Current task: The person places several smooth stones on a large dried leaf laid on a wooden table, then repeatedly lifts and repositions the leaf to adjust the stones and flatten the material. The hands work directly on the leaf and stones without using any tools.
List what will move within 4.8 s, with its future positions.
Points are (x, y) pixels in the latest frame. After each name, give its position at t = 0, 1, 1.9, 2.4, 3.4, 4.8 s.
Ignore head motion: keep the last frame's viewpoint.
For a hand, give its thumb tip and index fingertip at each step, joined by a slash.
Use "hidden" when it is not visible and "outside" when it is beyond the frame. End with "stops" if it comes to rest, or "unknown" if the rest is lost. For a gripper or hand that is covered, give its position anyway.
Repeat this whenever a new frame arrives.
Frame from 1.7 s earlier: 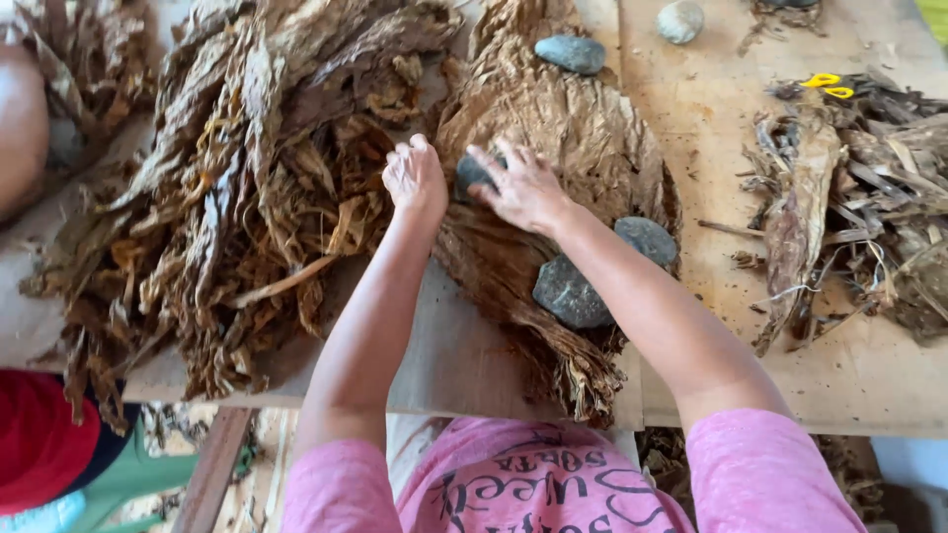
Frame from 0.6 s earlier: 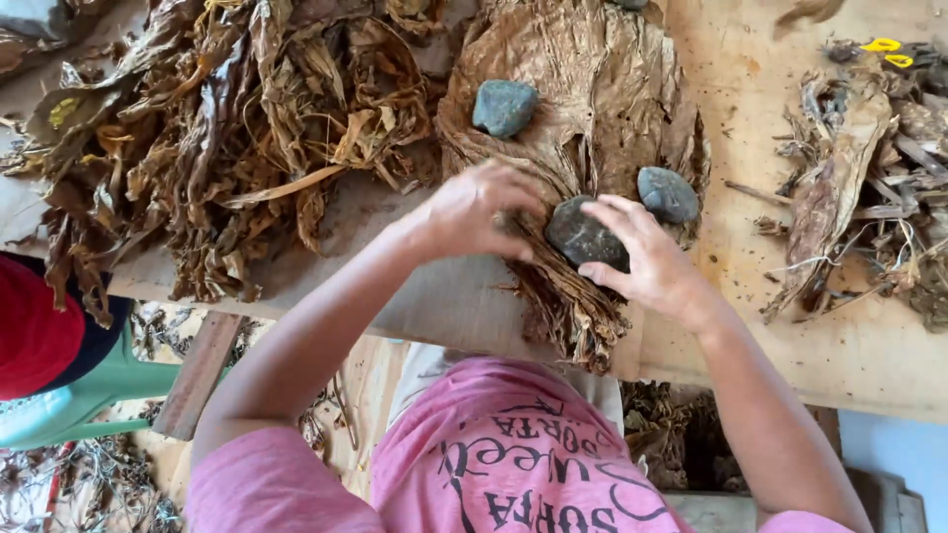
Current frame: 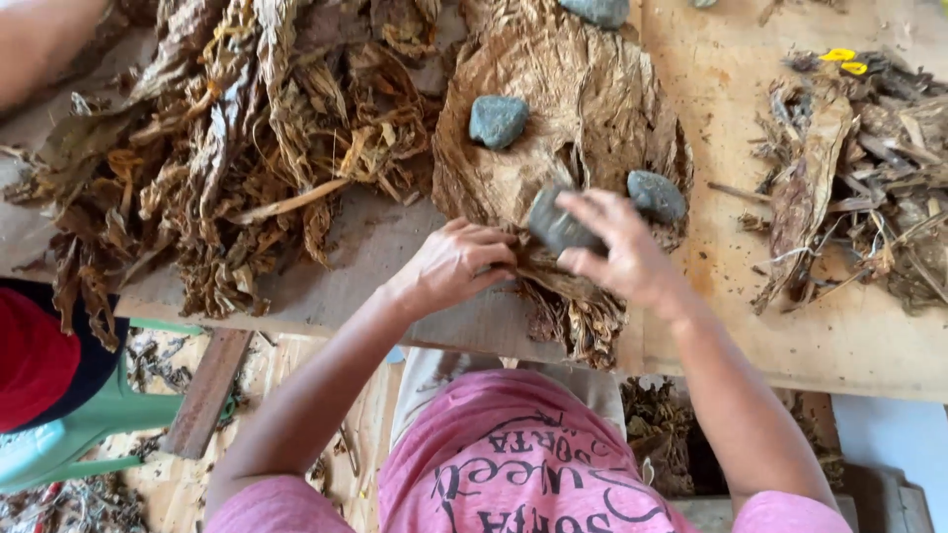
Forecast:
left hand: (510, 279)/(505, 269) (543, 122)/(528, 98) (561, 98)/(543, 80) (562, 97)/(543, 78) outside outside
right hand: (558, 270)/(558, 205) (546, 124)/(557, 93) (546, 132)/(559, 97) (546, 129)/(560, 94) (554, 118)/(568, 86) (552, 120)/(564, 86)

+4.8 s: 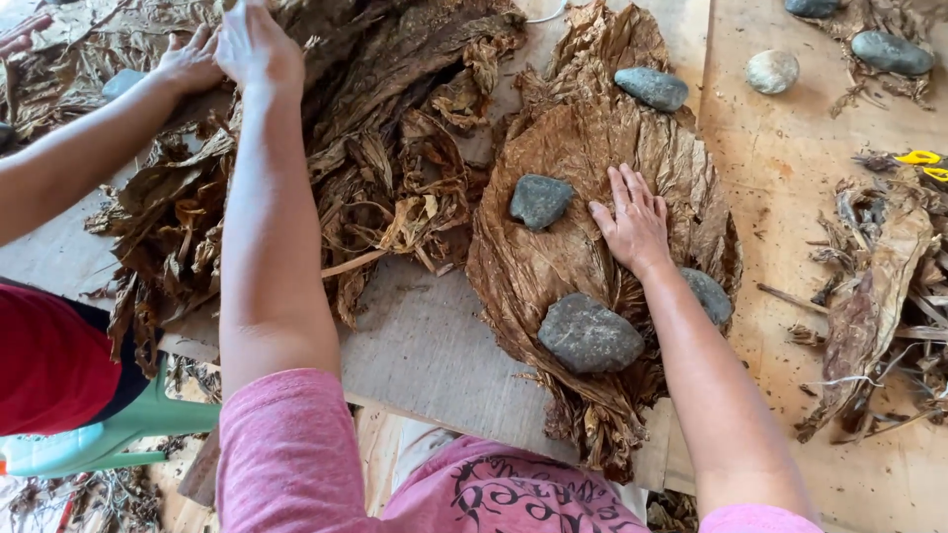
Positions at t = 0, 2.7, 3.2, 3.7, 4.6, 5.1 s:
large olive-tan dried leaf: (348, 44) (556, 92) (656, 118) (649, 170) (693, 214) (737, 214)
left hand: (283, 47)/(268, 24) outside (629, 116)/(632, 124) (664, 171)/(640, 179) (614, 237)/(602, 223) (654, 108)/(654, 112)
right hand: (596, 200)/(613, 166) (663, 144)/(639, 124) (703, 155)/(709, 136) (671, 188)/(665, 182) (784, 197)/(769, 194) (848, 210)/(835, 214)

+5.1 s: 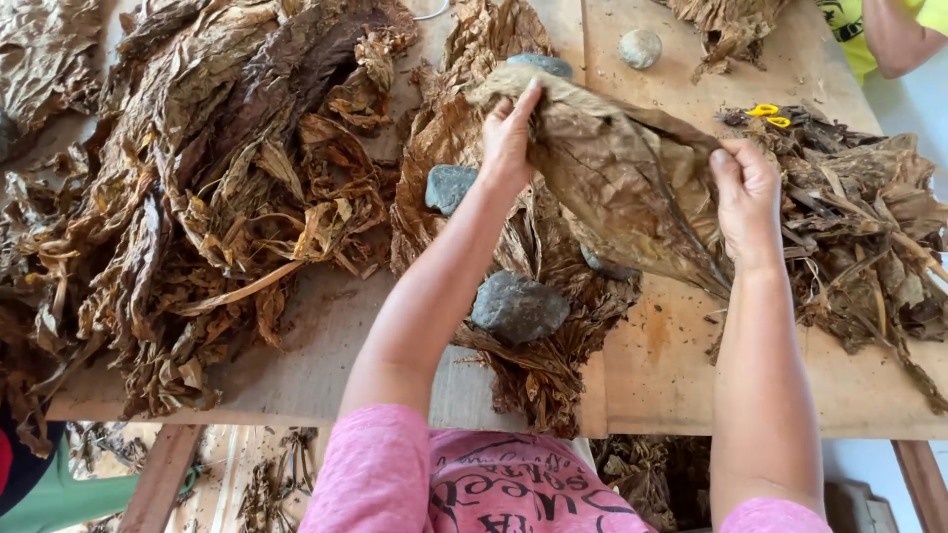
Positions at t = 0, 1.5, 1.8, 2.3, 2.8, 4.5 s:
large olive-tan dried leaf: (630, 175) (531, 126) (528, 116) (543, 114) (536, 115) (539, 106)
left hand: (541, 86)/(543, 91) (471, 66)/(469, 74) (438, 71)/(439, 77) (465, 39)/(467, 3) (491, 1)/outside (490, 71)/(472, 67)
right hand: (715, 157)/(706, 163) (572, 41)/(566, 46) (590, 38)/(601, 33) (593, 42)/(597, 3) outside/(542, 5) outside

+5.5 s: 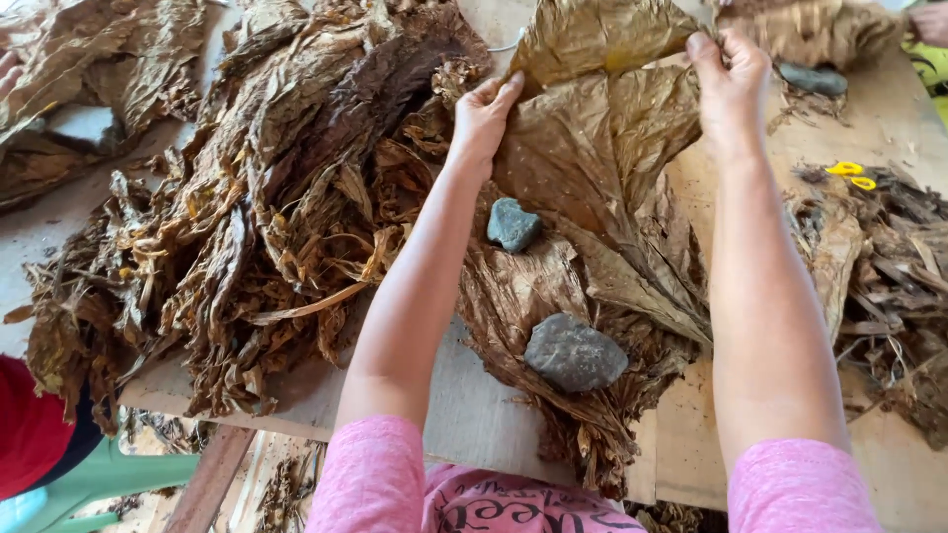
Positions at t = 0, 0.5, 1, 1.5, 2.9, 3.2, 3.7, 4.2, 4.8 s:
large olive-tan dried leaf: (607, 148) (558, 201) (566, 187) (591, 196) (608, 190) (596, 185) (604, 189) (636, 174) (615, 180)
left hand: (521, 75)/(526, 87) (495, 148)/(477, 164) (474, 139)/(453, 137) (464, 142)/(468, 150) (490, 120)/(489, 123) (555, 157)/(531, 173) (591, 202)/(556, 199) (550, 156)/(550, 150) (546, 173)/(514, 178)
right hand: (697, 40)/(694, 53) (593, 165)/(594, 173) (630, 141)/(627, 143) (736, 150)/(718, 162) (728, 161)/(721, 165) (671, 184)/(693, 199) (664, 200)/(681, 206) (741, 186)/(741, 190) (691, 197)/(714, 209)

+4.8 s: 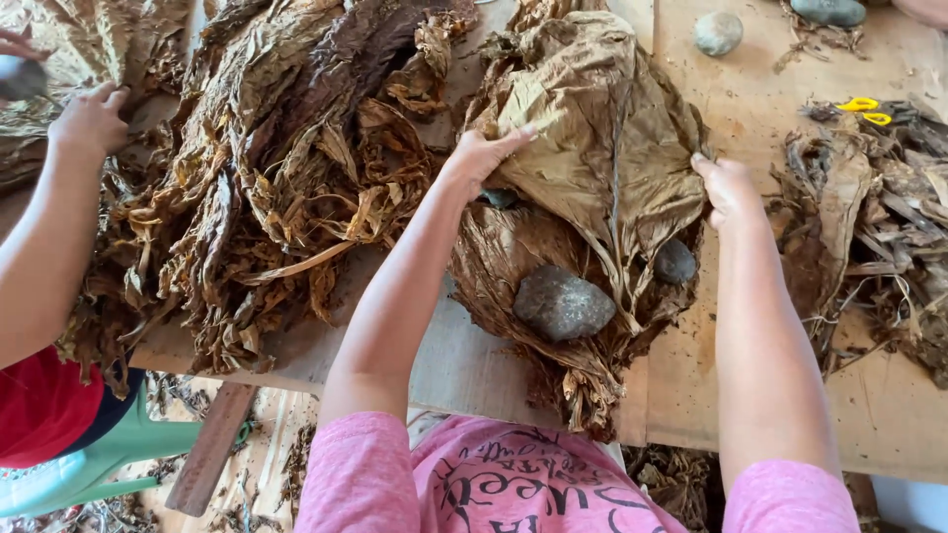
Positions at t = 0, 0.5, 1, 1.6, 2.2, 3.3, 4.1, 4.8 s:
large dark gray stone: (563, 303) (563, 303) (563, 303) (563, 303) (563, 303) (563, 303) (699, 295) (576, 280)
large olive-tan dried leaf: (607, 141) (624, 65) outside (573, 132) (573, 134) (582, 160) (577, 202) (564, 174)
left hand: (533, 136)/(504, 144) (527, 31)/(524, 38) outside (484, 133)/(461, 139) (526, 188)/(512, 187) (542, 203)/(538, 203) (521, 256)/(512, 256) (496, 276)/(494, 265)
right hand: (689, 154)/(715, 166) (716, 57)/(702, 70) outside (657, 162)/(668, 161) (642, 208)/(652, 194) (609, 336)/(610, 268) (703, 343)/(716, 283) (582, 331)/(591, 268)

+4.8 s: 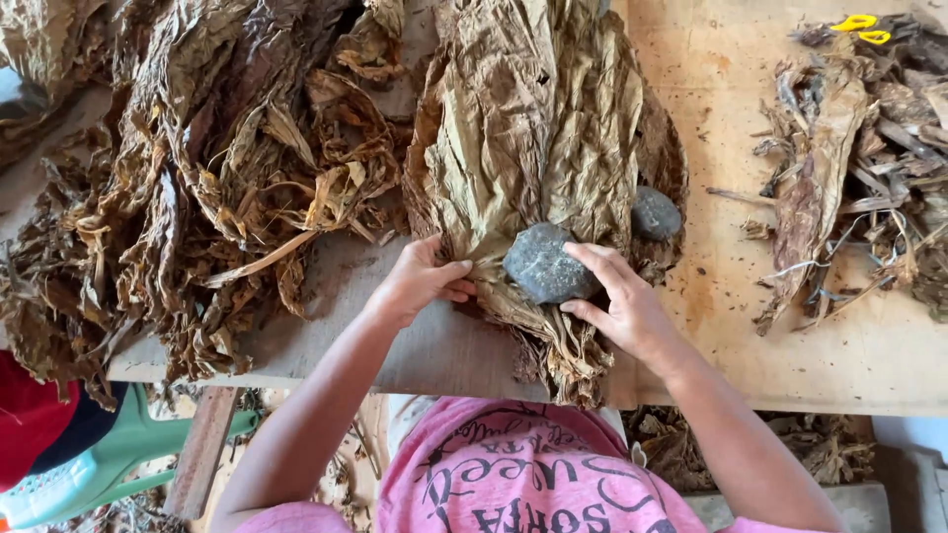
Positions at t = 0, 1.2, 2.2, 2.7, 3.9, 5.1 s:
small angular blue-green stone: hidden hidden (451, 151) (414, 51) (457, 128) (500, 116)
large olive-tan dried leaf: (533, 148) (514, 129) (525, 97) (518, 160) (533, 124) (535, 86)
left hand: (471, 264)/(470, 251) (419, 187)/(415, 184) (502, 195)/(500, 184) (434, 183)/(439, 174) (390, 209)/(391, 201) (447, 118)/(425, 117)
right hand: (564, 315)/(568, 248) (464, 135)/(465, 106) (458, 187)/(447, 129) (430, 58)/(412, 16) (449, 143)/(442, 103) (521, 100)/(504, 100)

